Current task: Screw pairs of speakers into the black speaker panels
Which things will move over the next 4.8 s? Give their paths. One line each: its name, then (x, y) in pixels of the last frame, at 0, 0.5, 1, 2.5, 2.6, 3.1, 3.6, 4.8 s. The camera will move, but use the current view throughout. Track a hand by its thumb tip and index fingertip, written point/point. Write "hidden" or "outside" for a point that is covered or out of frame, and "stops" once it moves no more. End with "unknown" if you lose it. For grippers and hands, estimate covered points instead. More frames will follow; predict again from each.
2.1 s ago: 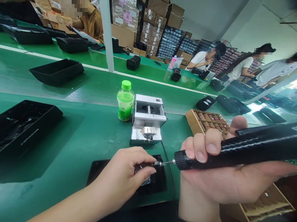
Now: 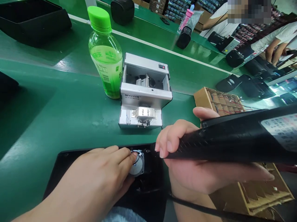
black electric screwdriver: (230, 139) (227, 149) hidden (186, 148) (190, 148) (190, 144) hidden hidden
left hand: (132, 166)/(135, 160) (129, 170)/(135, 161) (128, 172)/(135, 161) unknown

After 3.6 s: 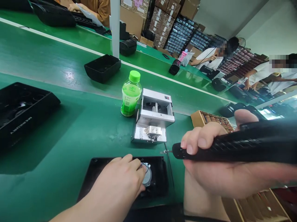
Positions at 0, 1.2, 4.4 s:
black electric screwdriver: (239, 144) (210, 109) outside
left hand: (139, 184)/(141, 176) (115, 100)/(116, 96) (138, 184)/(144, 173)

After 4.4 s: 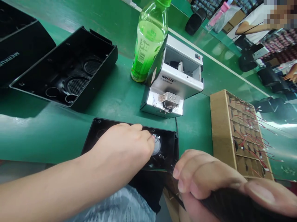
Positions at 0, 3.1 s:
left hand: (142, 150)/(149, 141) (141, 168)/(144, 163)

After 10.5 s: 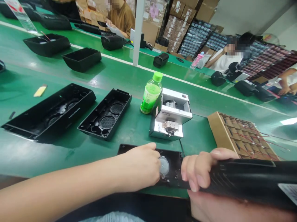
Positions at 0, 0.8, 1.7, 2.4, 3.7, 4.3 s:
black electric screwdriver: (246, 181) (272, 167) (294, 178) outside (284, 165) (290, 163)
left hand: (153, 174)/(144, 179) (156, 175)/(147, 176) (172, 149)/(164, 151) (162, 171)/(159, 178) (159, 169)/(163, 174) (163, 173)/(161, 178)
right hand: outside/(217, 156) outside/(246, 150) outside/(280, 160) unknown

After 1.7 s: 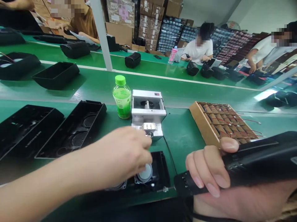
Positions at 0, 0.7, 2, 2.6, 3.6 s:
black electric screwdriver: (246, 165) (262, 176) (225, 161) (217, 165) (166, 132)
left hand: (148, 156)/(140, 159) (145, 180)/(141, 189) (130, 184)/(130, 192) (134, 188)/(128, 196) (138, 189)/(121, 141)
right hand: outside/(232, 150) outside/(244, 157) unknown

